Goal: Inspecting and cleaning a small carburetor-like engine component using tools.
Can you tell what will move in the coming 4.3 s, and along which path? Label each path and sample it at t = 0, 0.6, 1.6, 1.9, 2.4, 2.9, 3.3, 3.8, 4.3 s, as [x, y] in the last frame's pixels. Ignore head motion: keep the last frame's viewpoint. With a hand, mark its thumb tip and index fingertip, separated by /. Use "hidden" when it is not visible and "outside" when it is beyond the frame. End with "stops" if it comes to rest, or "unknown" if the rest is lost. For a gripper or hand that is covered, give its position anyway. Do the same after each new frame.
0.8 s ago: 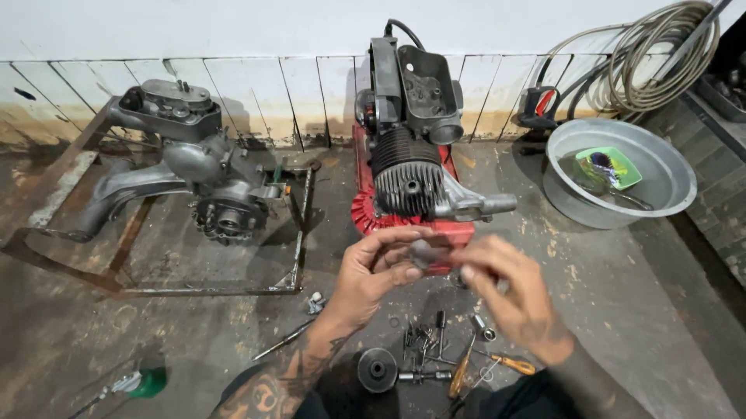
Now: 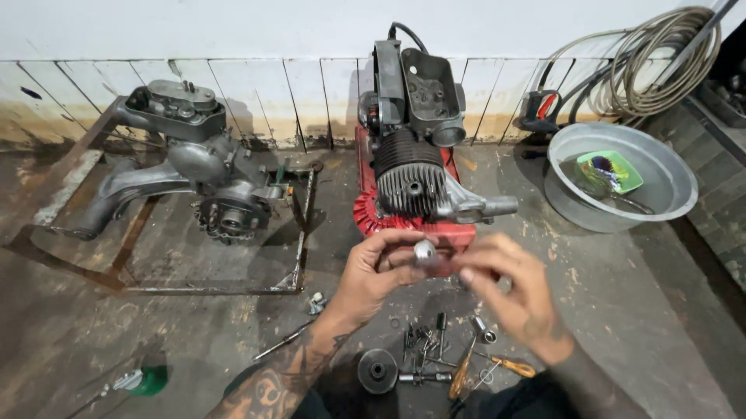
small silver metal engine part: [424, 251] [427, 252] [432, 253] [432, 252] [428, 257] [429, 260] [435, 262] [434, 262] [434, 268]
reddish-brown sanding strip: [445, 265] [444, 266] [458, 260] [443, 266] [448, 268] [454, 251] [445, 274] [447, 273] [454, 257]
left hand: [422, 273]/[419, 233] [421, 278]/[426, 238] [426, 275]/[426, 238] [427, 279]/[426, 238] [421, 283]/[422, 243] [426, 276]/[424, 241] [435, 280]/[434, 246] stops

